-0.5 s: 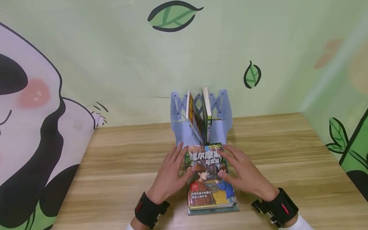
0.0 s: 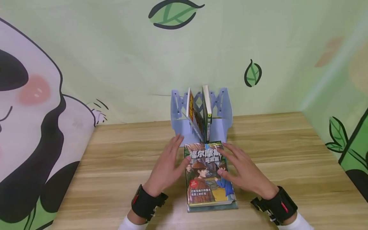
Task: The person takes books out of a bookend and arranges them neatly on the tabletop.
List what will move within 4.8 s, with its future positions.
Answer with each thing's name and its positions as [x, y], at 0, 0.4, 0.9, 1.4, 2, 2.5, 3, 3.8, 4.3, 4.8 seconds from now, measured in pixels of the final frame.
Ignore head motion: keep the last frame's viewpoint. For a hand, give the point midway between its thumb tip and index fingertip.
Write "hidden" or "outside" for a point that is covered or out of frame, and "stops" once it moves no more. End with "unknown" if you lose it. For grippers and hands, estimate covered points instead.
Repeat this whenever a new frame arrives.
left hand: [184, 144] [182, 137] [182, 129] [184, 121] [187, 115] stops

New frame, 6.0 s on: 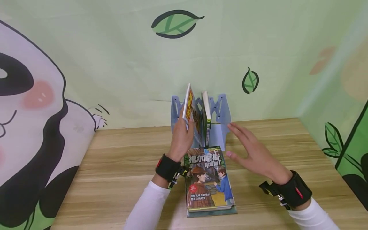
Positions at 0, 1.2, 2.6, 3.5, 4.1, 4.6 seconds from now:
light blue book with red title banner and cartoon figures: [192, 114] [190, 109] [186, 103] [186, 108] [184, 113] [186, 120]
left hand: [186, 112] [181, 108] [174, 108] [173, 116] [170, 121] [170, 125]
right hand: [222, 137] [227, 125] [231, 110] [227, 110] unknown

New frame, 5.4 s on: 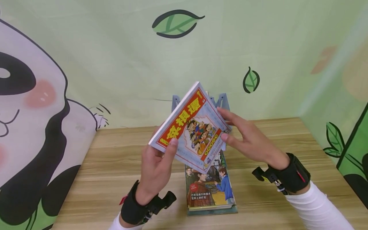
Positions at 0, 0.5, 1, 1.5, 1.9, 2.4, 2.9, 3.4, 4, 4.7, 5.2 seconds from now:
light blue book with red title banner and cartoon figures: [193, 130] [198, 137] [199, 140] [199, 140] [200, 138] [204, 132] [205, 129] [203, 130] [206, 134] [209, 143] [209, 149]
left hand: [176, 131] [179, 136] [177, 138] [176, 138] [178, 138] [192, 148] [191, 148] [185, 146] [183, 143] [184, 147] [185, 152]
right hand: [215, 122] [214, 124] [215, 126] [217, 128] [220, 128] [226, 125] [228, 124] [227, 127] [226, 135] [227, 144] [227, 149]

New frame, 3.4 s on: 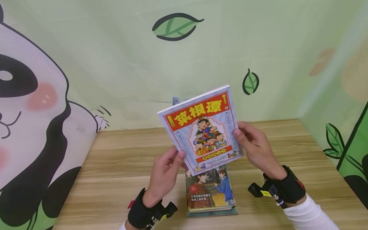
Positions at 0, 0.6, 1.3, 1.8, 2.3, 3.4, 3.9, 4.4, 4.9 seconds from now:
light blue book with red title banner and cartoon figures: [202, 131] [205, 136] [209, 144] [209, 150] [208, 153] [210, 161] [210, 163] [210, 165] [209, 169]
left hand: [185, 147] [183, 145] [184, 148] [185, 153] [186, 155] [186, 158] [187, 160] [187, 163] [187, 166]
right hand: [226, 128] [226, 136] [227, 145] [227, 150] [226, 152] [225, 157] [225, 160] [224, 162] [224, 166]

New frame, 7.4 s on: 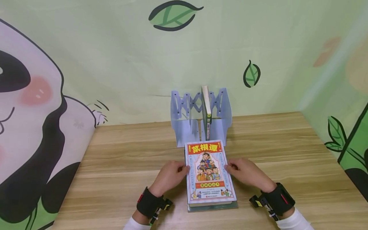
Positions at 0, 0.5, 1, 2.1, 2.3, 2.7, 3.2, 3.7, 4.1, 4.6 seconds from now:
left hand: [186, 167] [184, 162] [183, 151] [184, 147] [185, 142] [189, 135] [194, 124] [196, 120] [198, 114] [200, 108]
right hand: [222, 166] [221, 159] [222, 151] [216, 150] stops

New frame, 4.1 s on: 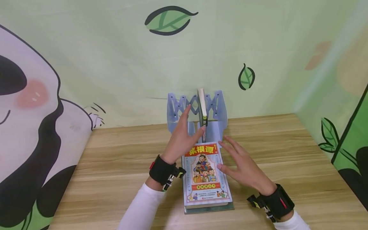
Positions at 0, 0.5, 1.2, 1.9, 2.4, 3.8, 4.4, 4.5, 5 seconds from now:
left hand: [194, 116] [196, 110] [199, 110] unknown

